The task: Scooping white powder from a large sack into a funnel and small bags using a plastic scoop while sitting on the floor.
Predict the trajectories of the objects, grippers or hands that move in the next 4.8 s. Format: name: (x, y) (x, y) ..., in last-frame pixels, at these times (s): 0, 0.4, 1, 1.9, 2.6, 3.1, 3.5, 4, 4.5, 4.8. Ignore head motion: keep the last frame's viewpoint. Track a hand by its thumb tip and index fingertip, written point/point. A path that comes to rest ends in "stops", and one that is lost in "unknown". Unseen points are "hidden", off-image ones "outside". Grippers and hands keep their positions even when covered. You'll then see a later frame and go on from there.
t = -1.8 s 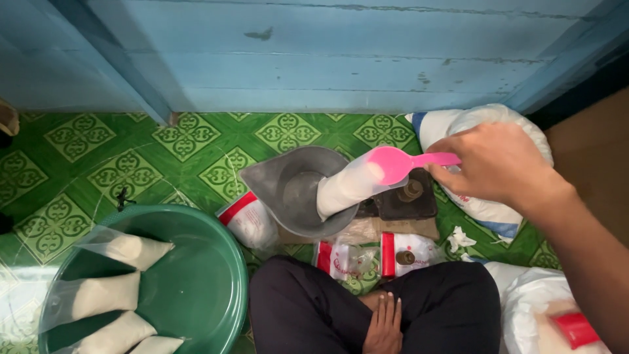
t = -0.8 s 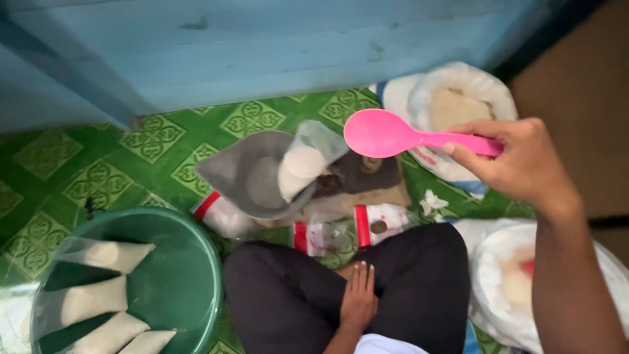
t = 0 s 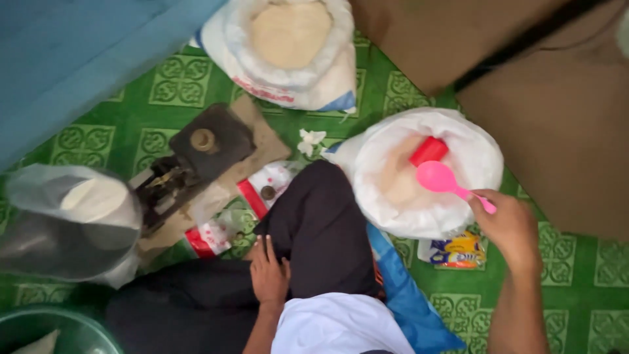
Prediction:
pink plastic spoon: (452, 186) hidden hidden (421, 186) (440, 178) (438, 173) (403, 167) (426, 173) (433, 176) (433, 180)
left hand: (282, 261)/(268, 237) (285, 258)/(270, 235) (279, 249)/(259, 238) (382, 217)/(382, 212) (387, 218)/(391, 209) (381, 218)/(384, 217) (382, 221)/(387, 218) (392, 228)/(393, 227) (340, 259)/(357, 257) (322, 267)/(340, 261)
right hand: (473, 198)/(473, 195) (457, 171)/(448, 176) (449, 185)/(448, 186) (427, 188)/(427, 196) (450, 183)/(445, 185) (448, 186)/(444, 191) (410, 174)/(407, 177) (438, 189)/(436, 186) (450, 204)/(444, 199) (453, 205)/(445, 216)

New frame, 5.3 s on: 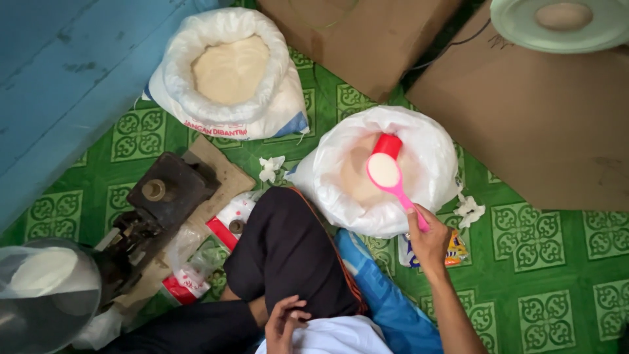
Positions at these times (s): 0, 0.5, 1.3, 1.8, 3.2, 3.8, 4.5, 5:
pink plastic spoon: (397, 189) (398, 184) (196, 182) (32, 230) outside outside outside outside
left hand: (294, 310)/(296, 297) (284, 314)/(270, 296) (277, 309)/(259, 290) (272, 312)/(259, 288) (274, 293)/(273, 273) (270, 299)/(267, 277) stops
right hand: (411, 211)/(413, 204) (417, 205)/(416, 198) (227, 181)/(224, 168) (51, 224)/(40, 201) outside outside outside outside

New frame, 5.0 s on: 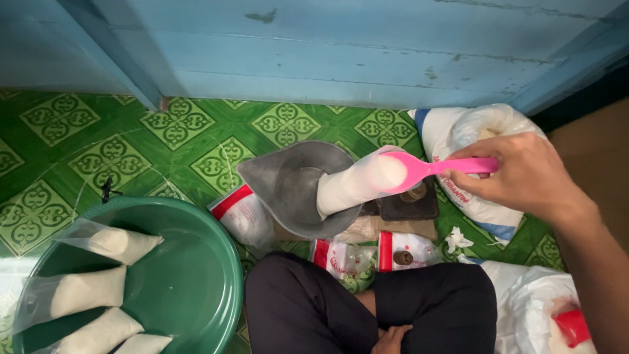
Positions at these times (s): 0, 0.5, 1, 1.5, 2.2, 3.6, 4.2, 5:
pink plastic spoon: (425, 169) (430, 168) (433, 168) (418, 167) (405, 169) (435, 169) (565, 215) outside
left hand: (404, 341)/(412, 324) (418, 347)/(413, 324) (406, 342)/(412, 325) (412, 343)/(413, 325) (413, 345)/(413, 325) outside/(414, 328) outside/(412, 330) outside/(396, 338)
right hand: (452, 173)/(459, 157) (460, 175)/(467, 154) (466, 175)/(469, 154) (444, 173)/(448, 154) (426, 177)/(435, 158) (467, 179)/(467, 160) (603, 237)/(609, 223) outside

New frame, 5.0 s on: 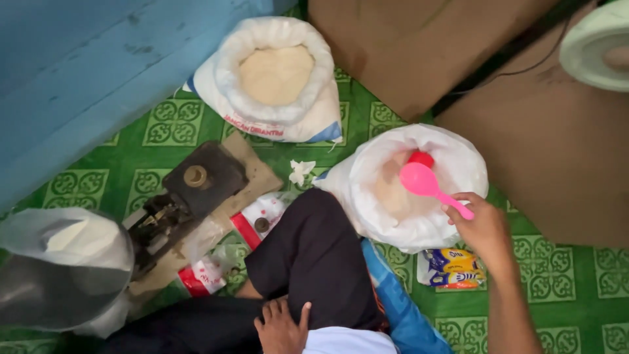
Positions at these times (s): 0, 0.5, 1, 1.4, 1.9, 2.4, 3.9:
pink plastic spoon: (434, 190) (415, 193) (408, 192) (421, 199) (421, 203) (423, 201) (418, 179)
right hand: (446, 207)/(450, 201) (422, 197)/(429, 206) (405, 192)/(418, 200) (431, 207)/(431, 203) (432, 225)/(432, 217) (439, 224)/(428, 224) (435, 200)/(436, 194)

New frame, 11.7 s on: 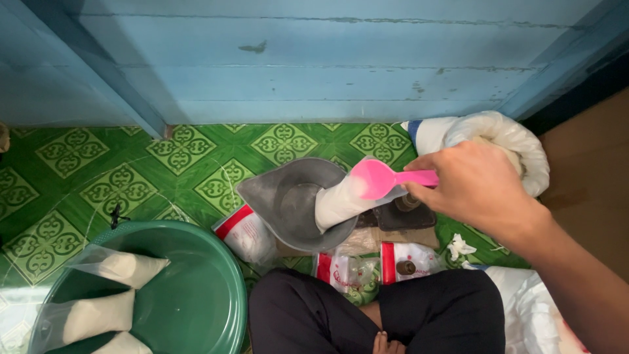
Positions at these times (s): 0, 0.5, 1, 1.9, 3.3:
pink plastic spoon: (393, 178) (398, 177) (414, 171) (600, 253) (560, 301)
right hand: (405, 185)/(412, 166) (407, 189)/(410, 173) (428, 186)/(433, 164) outside/(624, 269) (561, 316)/(550, 311)

